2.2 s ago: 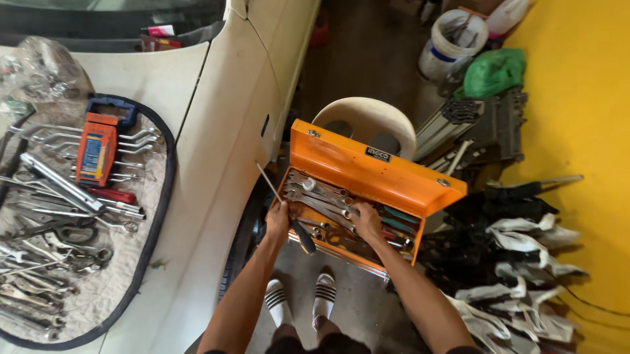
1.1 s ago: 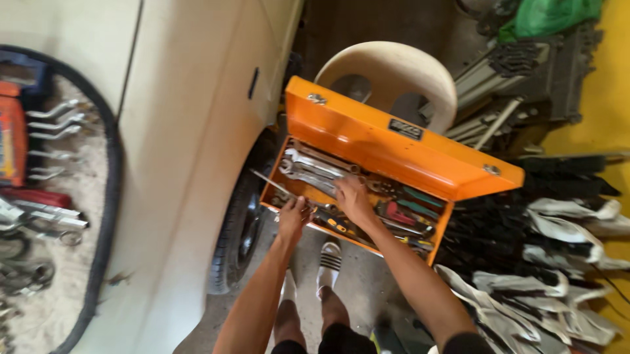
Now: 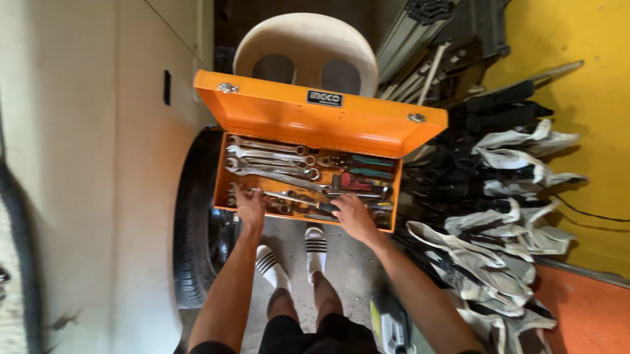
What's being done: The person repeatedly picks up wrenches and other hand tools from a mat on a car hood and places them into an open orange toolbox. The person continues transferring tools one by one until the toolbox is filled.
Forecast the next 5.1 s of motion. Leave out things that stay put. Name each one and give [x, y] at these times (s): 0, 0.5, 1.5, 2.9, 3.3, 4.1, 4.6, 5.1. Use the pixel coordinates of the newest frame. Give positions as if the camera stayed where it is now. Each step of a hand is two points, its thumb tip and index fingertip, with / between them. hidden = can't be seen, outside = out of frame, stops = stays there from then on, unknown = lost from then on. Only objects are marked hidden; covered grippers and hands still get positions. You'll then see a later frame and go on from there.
black-handled screwdriver: [309, 203] [289, 210] hidden hidden hidden hidden [287, 212] [287, 212]
L-shaped chrome socket wrench: outside outside hidden outside outside [352, 191] [357, 196] [352, 193]
left hand: [259, 189]/[250, 183] [242, 213]/[244, 201] [54, 224]/[50, 207] outside outside [317, 189]/[327, 190] [338, 189]/[339, 195] [334, 189]/[323, 195]
right hand: [334, 214]/[332, 203] [301, 217]/[298, 207] [117, 195]/[91, 165] outside outside [389, 214]/[388, 206] [385, 200]/[386, 195] [381, 192]/[378, 189]

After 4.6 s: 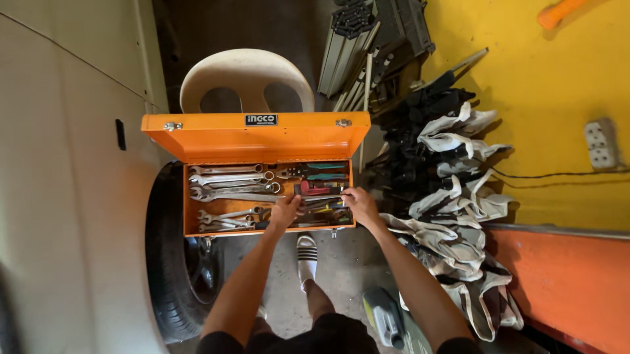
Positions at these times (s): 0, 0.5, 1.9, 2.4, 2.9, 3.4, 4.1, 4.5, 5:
L-shaped chrome socket wrench: [321, 199] [319, 196] hidden hidden hidden [332, 207] stops
large combination wrench: hidden hidden hidden outside outside [12, 297] [235, 210] [237, 202] [236, 185]
left hand: [299, 195]/[302, 201] [300, 197]/[292, 205] outside outside outside outside [178, 213]/[188, 206] [206, 205]/[209, 201] [211, 190]/[205, 196]
right hand: [342, 196]/[343, 192] [339, 190]/[337, 189] outside outside outside [104, 319]/[106, 314] [286, 205]/[283, 212] [272, 207]/[274, 208] [267, 195]/[273, 193]

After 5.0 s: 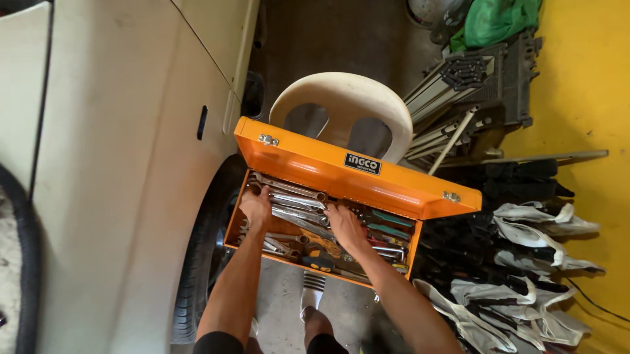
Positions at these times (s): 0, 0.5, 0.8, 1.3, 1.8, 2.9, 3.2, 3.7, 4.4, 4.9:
thick chrome wrench: outside outside outside outside outside [99, 259] [234, 236] [286, 231] [285, 219] [275, 234]
left hand: [267, 187]/[258, 190] [267, 188]/[261, 185] [265, 199]/[263, 196] [102, 225]/[108, 213] outside [4, 241]/[57, 221] [173, 214]/[187, 211] [262, 217]/[261, 211] [277, 225]/[275, 215] [248, 225]/[249, 211]
right hand: [326, 214]/[332, 213] [325, 213]/[336, 199] [326, 212]/[330, 199] [167, 220]/[167, 199] outside [182, 275]/[193, 253] [284, 248]/[287, 235] [312, 242]/[311, 235] [308, 232]/[312, 220] [302, 221]/[304, 209]

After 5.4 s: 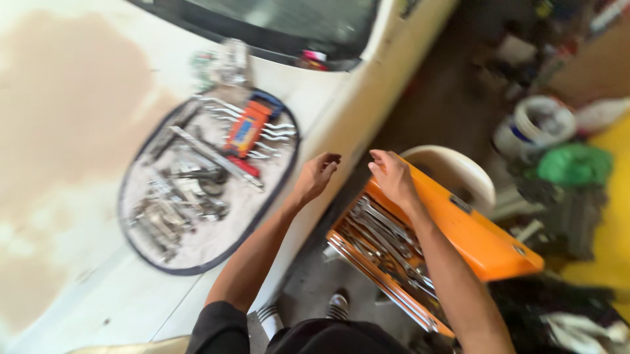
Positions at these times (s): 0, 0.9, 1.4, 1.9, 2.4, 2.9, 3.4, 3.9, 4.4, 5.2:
wrench set in orange holder: [248, 128] [248, 128] [248, 128] [265, 126] [264, 127] [267, 123] [368, 170] [389, 230] [384, 236] [382, 237]
left hand: [334, 163]/[338, 155] [204, 156]/[210, 150] [211, 155]/[217, 150] [224, 162]/[231, 156] [256, 148]/[260, 156] [255, 137]/[260, 132] [353, 186]/[357, 175] [382, 242]/[381, 242] [381, 249]/[377, 245] [377, 227]/[376, 221]
right hand: [371, 164]/[373, 152] [265, 178]/[264, 169] [259, 180]/[260, 168] [271, 158]/[277, 138] [268, 156]/[275, 144] [264, 158]/[274, 144] [411, 202]/[404, 198] [433, 240]/[421, 240] [421, 242]/[415, 241] [415, 225]/[405, 226]

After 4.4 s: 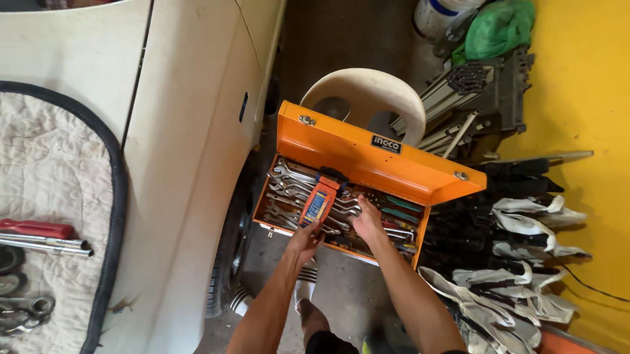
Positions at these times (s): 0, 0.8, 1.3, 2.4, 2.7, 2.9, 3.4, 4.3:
wrench set in orange holder: [320, 203] [310, 217] [310, 194] [307, 194] [307, 189] [309, 190] [301, 198] [301, 198]
left hand: [318, 221]/[314, 216] [297, 210]/[297, 199] [296, 193]/[294, 175] [306, 219]/[298, 183] [309, 214]/[298, 182] [309, 213]/[297, 183] [300, 205]/[285, 177] outside
right hand: [362, 196]/[357, 194] [344, 192]/[336, 191] [345, 196]/[335, 193] [325, 215]/[337, 191] [326, 215]/[335, 192] [326, 215]/[335, 193] [324, 211]/[333, 183] [58, 245]/[36, 234]

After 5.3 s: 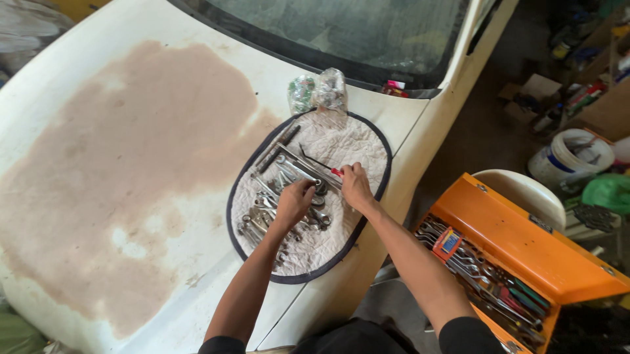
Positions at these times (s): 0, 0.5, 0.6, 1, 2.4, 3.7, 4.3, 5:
red-handled bent pry tool: [333, 171] [384, 198] [408, 215] [471, 273] [477, 297] stops
left hand: [313, 188]/[314, 183] [383, 197]/[385, 196] [405, 213]/[407, 212] [455, 267]/[459, 266] [457, 244]/[457, 241] [288, 214]/[292, 223] [287, 214]/[291, 219] [290, 206]/[294, 207]
right hand: [342, 176]/[342, 171] [391, 209]/[394, 202] [413, 226]/[416, 219] [483, 288]/[482, 279] [497, 255]/[499, 246] [320, 194]/[318, 185] stops

